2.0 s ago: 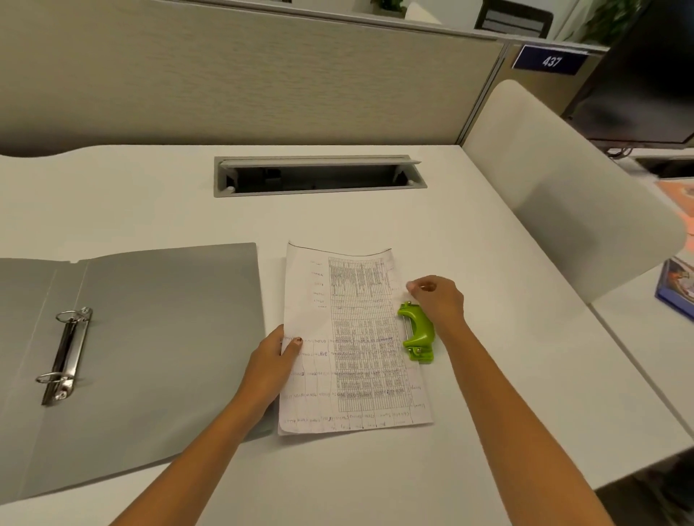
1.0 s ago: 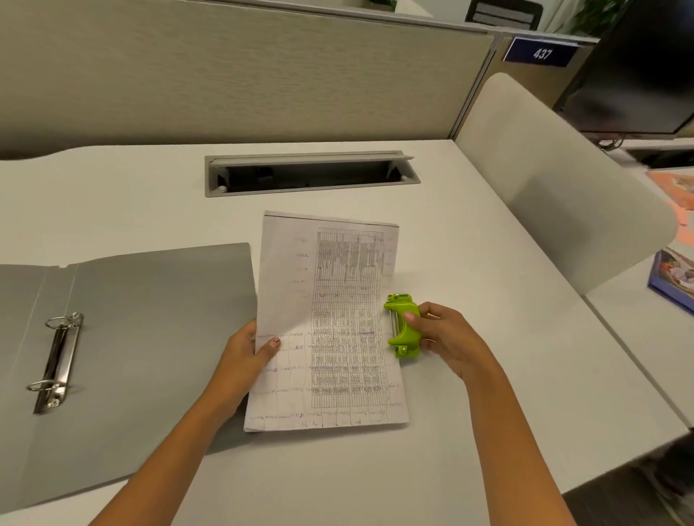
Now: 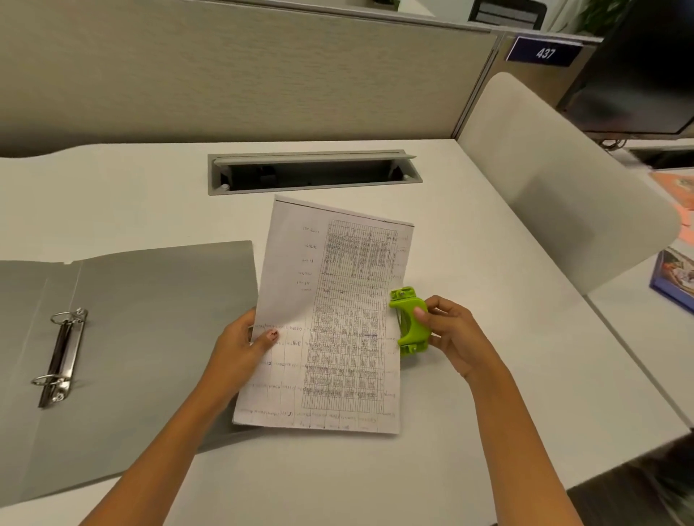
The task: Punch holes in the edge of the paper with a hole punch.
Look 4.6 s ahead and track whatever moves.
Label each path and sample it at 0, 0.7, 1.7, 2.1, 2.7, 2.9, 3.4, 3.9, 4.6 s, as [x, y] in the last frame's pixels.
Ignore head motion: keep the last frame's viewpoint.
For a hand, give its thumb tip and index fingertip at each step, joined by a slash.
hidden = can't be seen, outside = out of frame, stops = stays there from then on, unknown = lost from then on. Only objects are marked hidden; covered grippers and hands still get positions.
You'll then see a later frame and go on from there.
stack of printed paper sheets: [330, 317] [321, 324] [314, 319] [316, 323] [317, 337] [316, 334] [322, 334] [316, 323] [328, 324]
green hole punch: [410, 321] [407, 325] [406, 325] [405, 326] [401, 329] [401, 331] [405, 339] [408, 334] [406, 333]
left hand: [276, 330]/[279, 309] [270, 339]/[273, 319] [265, 334]/[267, 316] [266, 338]/[270, 317] [268, 342]/[266, 325] [268, 336]/[258, 324] [282, 355]/[284, 344] [273, 341]/[277, 330] [282, 340]/[284, 316]
right hand: [413, 313]/[422, 316] [407, 312]/[413, 315] [412, 316]/[417, 321] [409, 317]/[413, 322] [404, 316]/[407, 321] [403, 315]/[407, 321] [387, 325]/[400, 318] [412, 318]/[407, 317] [408, 317]/[405, 317]

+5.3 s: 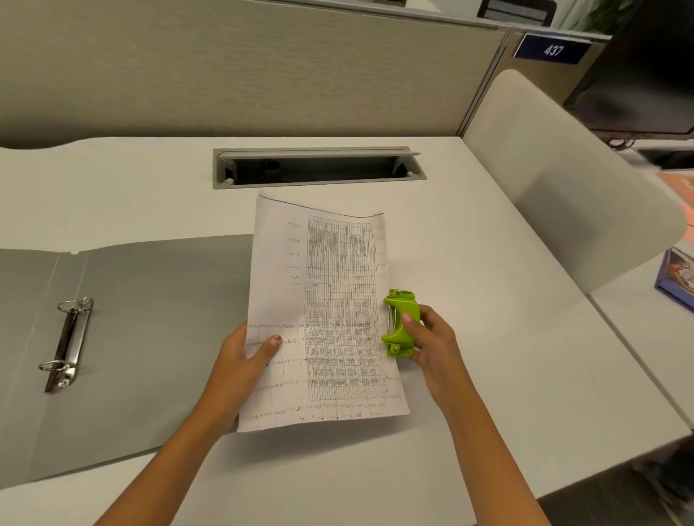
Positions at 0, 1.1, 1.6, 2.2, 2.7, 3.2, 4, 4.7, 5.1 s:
stack of printed paper sheets: [320, 314] [317, 339] [314, 343] [319, 344] [319, 342] [318, 337] [324, 336] stops
green hole punch: [402, 323] [393, 332] [390, 331] [387, 331] [387, 326] [386, 327] [394, 318] stops
left hand: [279, 333]/[280, 322] [298, 346]/[281, 297] [354, 289]/[377, 278] [362, 285]/[366, 290] [373, 284]/[384, 276] [269, 317]/[228, 305] [268, 323]/[260, 309] [270, 318]/[262, 307] [274, 314]/[270, 307]
right hand: [401, 315]/[397, 309] [387, 326]/[389, 321] [384, 324]/[386, 321] [380, 324]/[383, 322] [382, 320]/[390, 314] [383, 321]/[395, 310] [395, 310]/[394, 295] [398, 309]/[390, 308] [400, 315]/[391, 313]

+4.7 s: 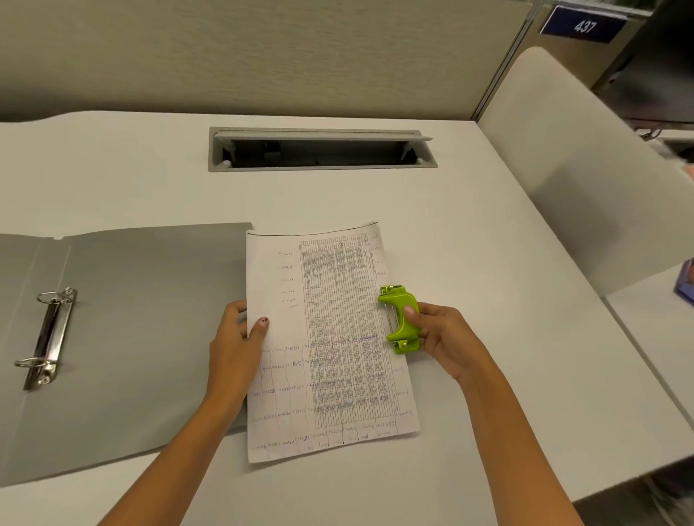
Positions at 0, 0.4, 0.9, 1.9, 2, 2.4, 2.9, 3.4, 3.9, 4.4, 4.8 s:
stack of printed paper sheets: [324, 334] [324, 334] [321, 334] [321, 330] [322, 330] [322, 329] [314, 337] [315, 337] [312, 337] stops
left hand: [264, 316]/[256, 303] [269, 312]/[265, 304] [270, 316]/[273, 313] [268, 312]/[270, 307] [268, 311]/[270, 307] [265, 309]/[266, 304] [258, 316]/[258, 310] stops
right hand: [402, 311]/[393, 309] [403, 316]/[394, 313] [402, 318]/[394, 313] [409, 313]/[396, 306] [409, 313]/[396, 305] [409, 311]/[395, 306] [411, 308]/[400, 296] [406, 300]/[393, 300] [397, 300]/[399, 309] [393, 311]/[409, 317] [394, 317]/[410, 323]

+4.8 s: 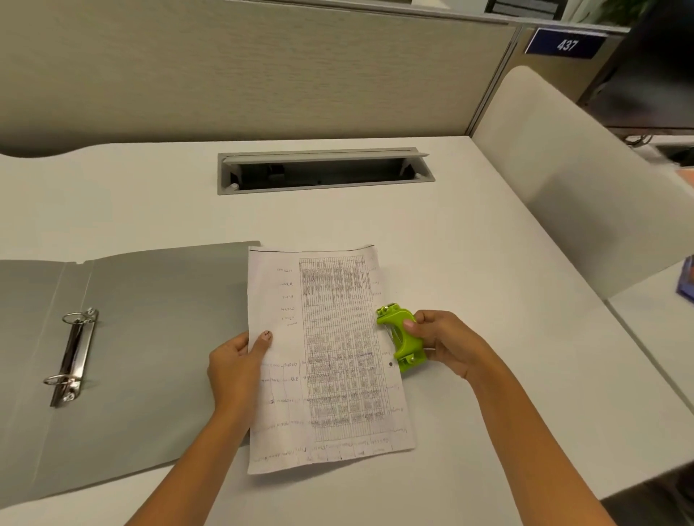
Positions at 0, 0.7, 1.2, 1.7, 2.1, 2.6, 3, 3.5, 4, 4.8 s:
stack of printed paper sheets: [321, 352] [323, 346] [324, 347] [325, 347] [321, 348] [323, 354] [326, 358] [351, 356] [357, 357] [361, 363]
green hole punch: [402, 336] [402, 325] [408, 326] [402, 317] [392, 314] [390, 316] [392, 314] [401, 300] [400, 291] [409, 306]
left hand: [269, 333]/[268, 327] [269, 328]/[268, 324] [270, 329]/[274, 334] [337, 243]/[330, 222] [349, 245]/[344, 238] [346, 250]/[340, 242] [345, 255]/[339, 246] [339, 262]/[332, 261] [332, 273]/[318, 280] [281, 322]/[287, 322]
right hand: [400, 325]/[415, 331] [403, 315]/[415, 322] [408, 316]/[419, 321] [403, 309]/[415, 313] [395, 310]/[407, 311] [391, 307]/[402, 309] [392, 305]/[404, 309] [403, 286]/[406, 292] [407, 275]/[407, 284] [411, 296]/[414, 300]

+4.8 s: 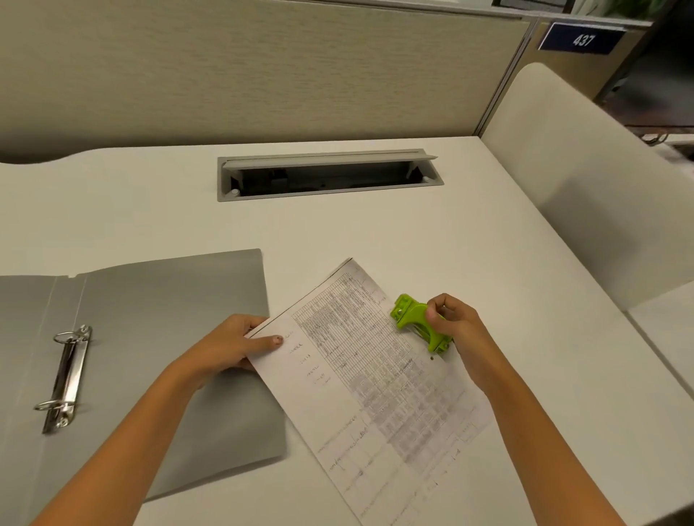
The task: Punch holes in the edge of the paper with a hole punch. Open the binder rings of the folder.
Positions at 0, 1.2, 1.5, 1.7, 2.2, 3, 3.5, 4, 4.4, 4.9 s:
stack of printed paper sheets: [369, 382] [336, 361] [285, 346] [290, 346] [298, 358] [281, 362] [265, 360] [248, 367] [290, 402] [260, 390]
green hole punch: [421, 322] [416, 329] [477, 311] [467, 323] [438, 317] [404, 327] [397, 322] [406, 343] stops
left hand: [285, 340]/[291, 340] [302, 353]/[297, 345] [261, 349]/[255, 341] [264, 350]/[258, 341] [267, 355]/[261, 346] [244, 359]/[240, 349] [230, 361]/[227, 347] [191, 367]/[142, 342] [261, 331]/[243, 250] [212, 294]/[228, 285]
right hand: [422, 311]/[426, 316] [420, 313]/[423, 308] [488, 299]/[479, 294] [477, 309]/[470, 303] [445, 302]/[445, 299] [415, 307]/[416, 317] [387, 316]/[397, 299] [358, 345]/[343, 335] [322, 297]/[320, 272] [315, 275]/[285, 202]

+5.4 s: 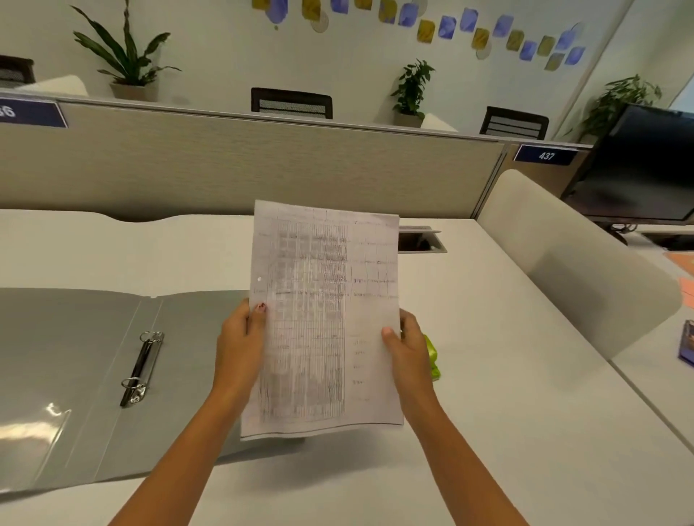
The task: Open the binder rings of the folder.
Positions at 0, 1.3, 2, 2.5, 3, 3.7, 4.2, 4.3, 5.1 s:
stack of printed paper sheets: [325, 318] [370, 340] [344, 375] stops
gray ring binder: [142, 369] [142, 369] [142, 369] [142, 369] [142, 369] [126, 370] [132, 371] stops
left hand: [262, 301]/[279, 300] [297, 394]/[289, 357] [260, 392]/[242, 367] [252, 396]/[232, 377] [170, 381]/[171, 369] [94, 385]/[96, 379] stops
right hand: [386, 326]/[388, 308] [420, 343]/[416, 325] [388, 363]/[388, 341] [365, 378]/[365, 342] [261, 371]/[253, 356] [101, 386]/[105, 379] [120, 373]/[114, 388] [122, 372]/[114, 390] [128, 370]/[113, 388]

